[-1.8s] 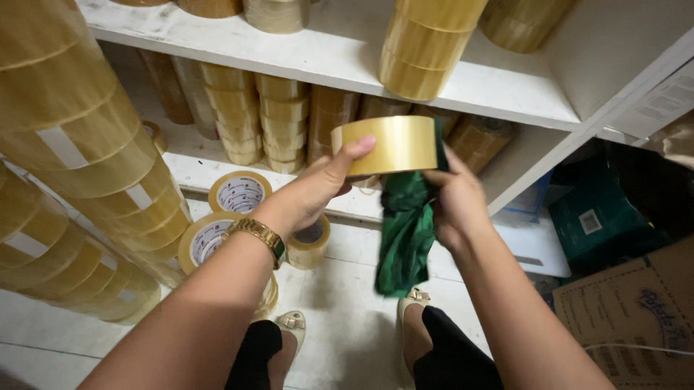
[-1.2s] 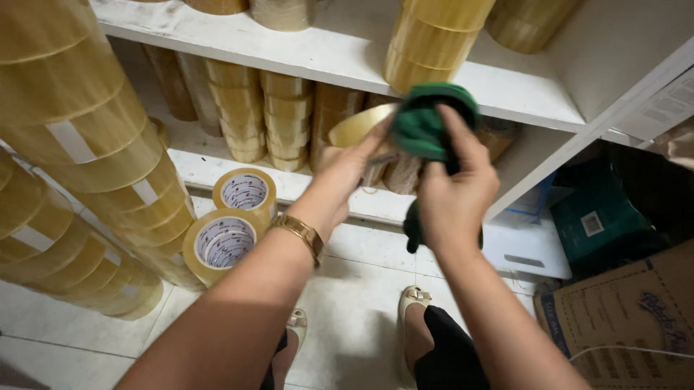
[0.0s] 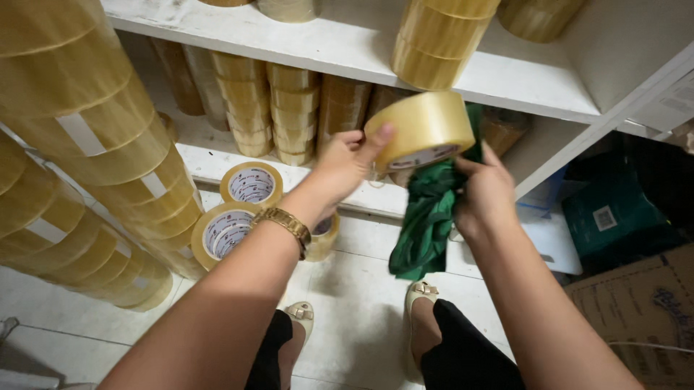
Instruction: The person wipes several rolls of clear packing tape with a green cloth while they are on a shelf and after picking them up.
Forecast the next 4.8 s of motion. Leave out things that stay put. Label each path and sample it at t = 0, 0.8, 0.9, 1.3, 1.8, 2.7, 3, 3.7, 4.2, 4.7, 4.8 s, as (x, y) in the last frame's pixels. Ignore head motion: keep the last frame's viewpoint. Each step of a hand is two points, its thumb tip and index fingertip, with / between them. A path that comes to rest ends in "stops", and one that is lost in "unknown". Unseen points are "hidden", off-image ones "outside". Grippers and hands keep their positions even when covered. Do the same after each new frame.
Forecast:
green cloth: (429, 206) (442, 116) (413, 119) (415, 208) (426, 156) (434, 187) (425, 165) (434, 194) (435, 188) (431, 209) (429, 213)
clear packing tape roll: (421, 132) (378, 121) (351, 130) (389, 125) (386, 162) (358, 125) (383, 159) outside outside outside outside
left hand: (391, 124)/(371, 137) (373, 85)/(364, 128) (382, 92)/(360, 133) (348, 93)/(371, 129) (408, 206)/(377, 127) (389, 172)/(341, 91) (402, 205)/(378, 113) (504, 21)/outside outside outside outside
right hand: (451, 158)/(470, 129) (448, 149)/(448, 88) (434, 156)/(423, 93) (434, 151)/(445, 116) (427, 165)/(415, 120) (431, 167)/(419, 127) (428, 162)/(421, 114) (440, 186)/(428, 149) (448, 205)/(436, 172) (445, 227)/(431, 200) (441, 229)/(428, 204)

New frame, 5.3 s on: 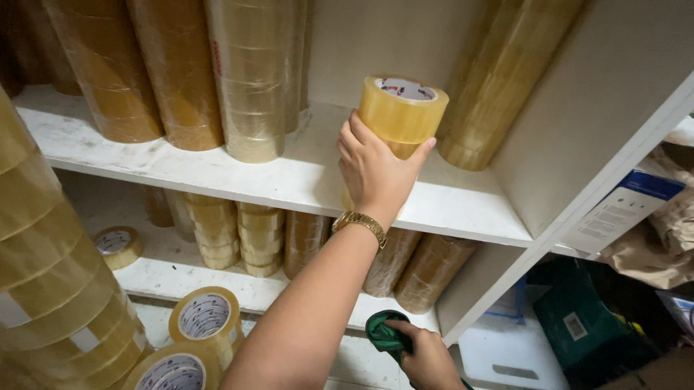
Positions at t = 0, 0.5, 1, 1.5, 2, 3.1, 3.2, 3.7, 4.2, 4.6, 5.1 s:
green cloth: (388, 331) (378, 337) (412, 370) (403, 360) (335, 278) (325, 285) (374, 306) (363, 283) (333, 280) (358, 276) (362, 290)
clear packing tape roll: (173, 374) (185, 371) (197, 368) (216, 335) (318, 279) (302, 292) (327, 290) (324, 293) (323, 296) (327, 302) (320, 302)
left hand: (432, 142)/(354, 114) (314, 215)/(267, 195) outside (257, 324)/(244, 301) (335, 282)/(331, 266) (303, 318)/(310, 283) (309, 323)/(315, 287) (317, 329)/(312, 287) (320, 291)/(315, 277) (320, 258)/(305, 307) (310, 259)/(279, 301)
right hand: (410, 353)/(385, 321) (391, 344)/(368, 316) (394, 343)/(371, 315) (391, 320)/(387, 287) (344, 316)/(342, 255) (352, 323)/(326, 272) (380, 314)/(364, 261) (378, 311)/(360, 259) (357, 312)/(335, 265) (373, 314)/(356, 259) (369, 317)/(360, 261)

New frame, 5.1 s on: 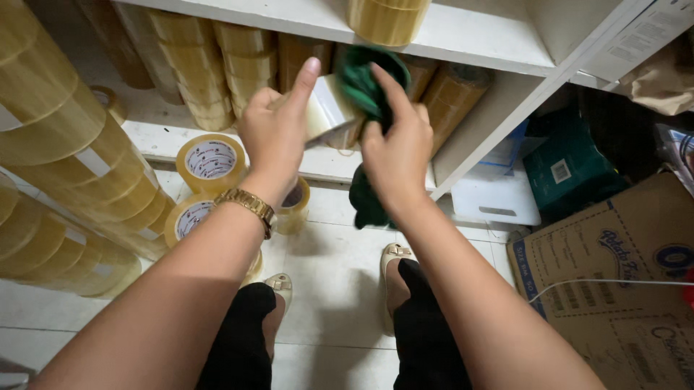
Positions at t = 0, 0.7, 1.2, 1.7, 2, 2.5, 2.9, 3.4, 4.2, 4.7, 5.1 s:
green cloth: (371, 103) (382, 181) (379, 103) (340, 77) (331, 212) (353, 88) (353, 131) (331, 124) (369, 130) (355, 127) (363, 182)
clear packing tape roll: (329, 110) (368, 118) (340, 109) (300, 122) (315, 104) (315, 130) (290, 111) (272, 102) (315, 127) (271, 93) (322, 101)
left hand: (314, 65)/(283, 117) (348, 105)/(347, 123) (303, 74)/(296, 118) (274, 80)/(270, 116) (262, 78)/(278, 83) (277, 76)/(296, 115) (234, 71)/(273, 98) (215, 80)/(263, 90) (265, 88)/(289, 108) (210, 89)/(247, 93) (259, 83)/(280, 83)
right hand: (378, 132)/(369, 68) (392, 143)/(393, 95) (383, 138)/(374, 75) (350, 136)/(331, 69) (342, 155)/(339, 112) (356, 127)/(340, 74) (352, 143)/(333, 101) (348, 151)/(318, 118) (372, 135)/(354, 94) (360, 141)/(334, 105) (386, 140)/(393, 111)

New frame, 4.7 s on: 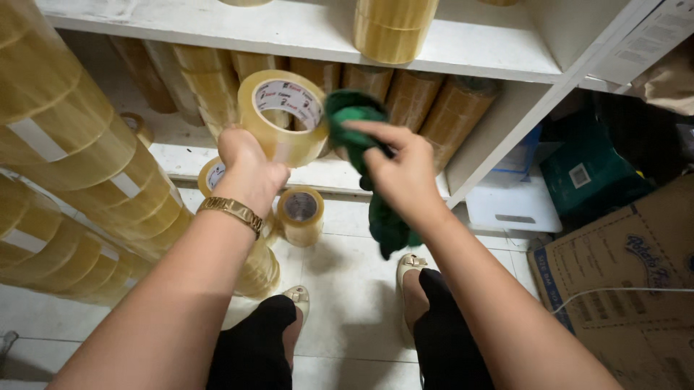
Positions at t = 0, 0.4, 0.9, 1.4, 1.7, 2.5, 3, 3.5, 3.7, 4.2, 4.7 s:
green cloth: (363, 146) (375, 197) (361, 174) (361, 148) (348, 147) (386, 201) (397, 187) (371, 195) (387, 185) (382, 212) (384, 144)
clear packing tape roll: (283, 117) (333, 121) (303, 117) (323, 140) (310, 130) (370, 118) (401, 97) (371, 103) (380, 98) (363, 124) (355, 103)
left hand: (227, 117)/(261, 117) (272, 109)/(291, 107) (281, 81)/(302, 109) (297, 84)/(314, 121) (278, 83)/(300, 123) (359, 102)/(310, 111) (371, 109)/(331, 120) (360, 105)/(348, 116) (352, 93)/(336, 116) (363, 109)/(349, 127) (352, 89)/(336, 120)
right hand: (369, 159)/(342, 126) (396, 155)/(402, 127) (366, 159)/(350, 118) (368, 147)/(346, 106) (369, 166)/(337, 149) (382, 154)/(372, 128) (411, 134)/(412, 103) (388, 136)/(393, 99) (392, 136)/(396, 96) (382, 147)/(379, 115) (383, 146)/(367, 119)

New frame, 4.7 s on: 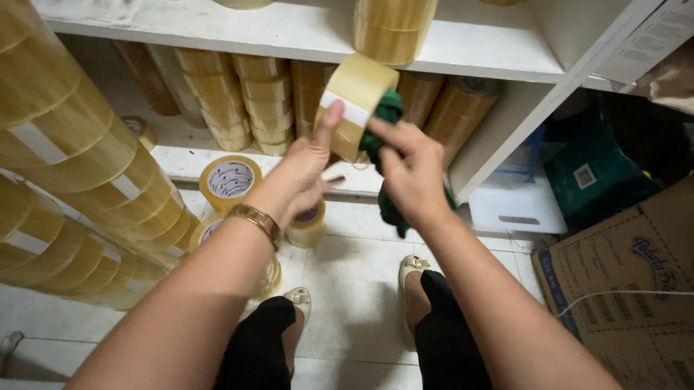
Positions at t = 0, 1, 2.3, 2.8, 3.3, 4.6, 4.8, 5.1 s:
green cloth: (385, 146) (387, 177) hidden hidden (394, 185) (449, 187) (426, 193) (343, 135)
clear packing tape roll: (356, 105) (382, 89) outside outside outside hidden hidden hidden
clear packing tape roll: (209, 234) (209, 234) hidden hidden hidden (251, 225) (273, 224) (323, 162)
left hand: (352, 92)/(338, 122) (377, 82)/(343, 115) outside outside outside (261, 220)/(256, 226) (293, 212)/(288, 197) (351, 179)/(341, 160)
right hand: (385, 148)/(368, 121) (395, 132)/(395, 99) unknown

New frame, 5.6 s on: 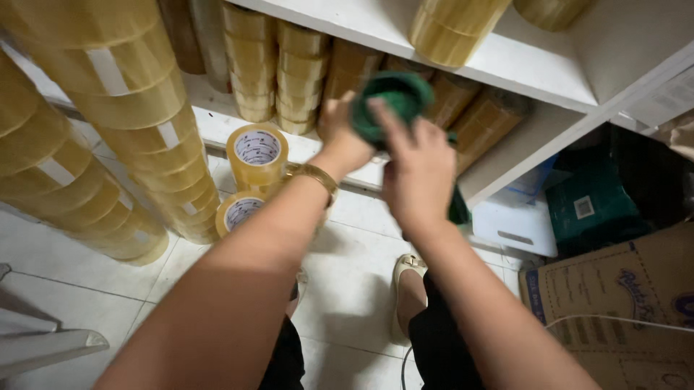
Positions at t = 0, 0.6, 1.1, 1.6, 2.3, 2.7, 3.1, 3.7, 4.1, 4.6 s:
green cloth: (393, 108) (393, 105) (395, 99) (414, 96) (428, 106) (408, 99) (429, 102) (441, 109) (425, 95) (417, 96)
clear packing tape roll: hidden hidden hidden (379, 116) (398, 133) (385, 140) (384, 120) (394, 131) (372, 133) (360, 127)
left hand: (374, 139)/(374, 109) (383, 141)/(380, 103) (378, 140)/(376, 100) (381, 144)/(376, 102) (388, 70)/(377, 136) (362, 62)/(366, 128) (342, 55)/(366, 117) (380, 69)/(364, 121) (363, 85)/(363, 113) (338, 80)/(348, 108)
right hand: (398, 162)/(379, 106) (402, 147)/(379, 98) (396, 145)/(382, 91) (405, 144)/(401, 83) (417, 158)/(416, 98) (415, 149)/(395, 92) (405, 136)/(419, 83) (422, 148)/(431, 95) (404, 153)/(410, 95) (390, 146)/(400, 92)

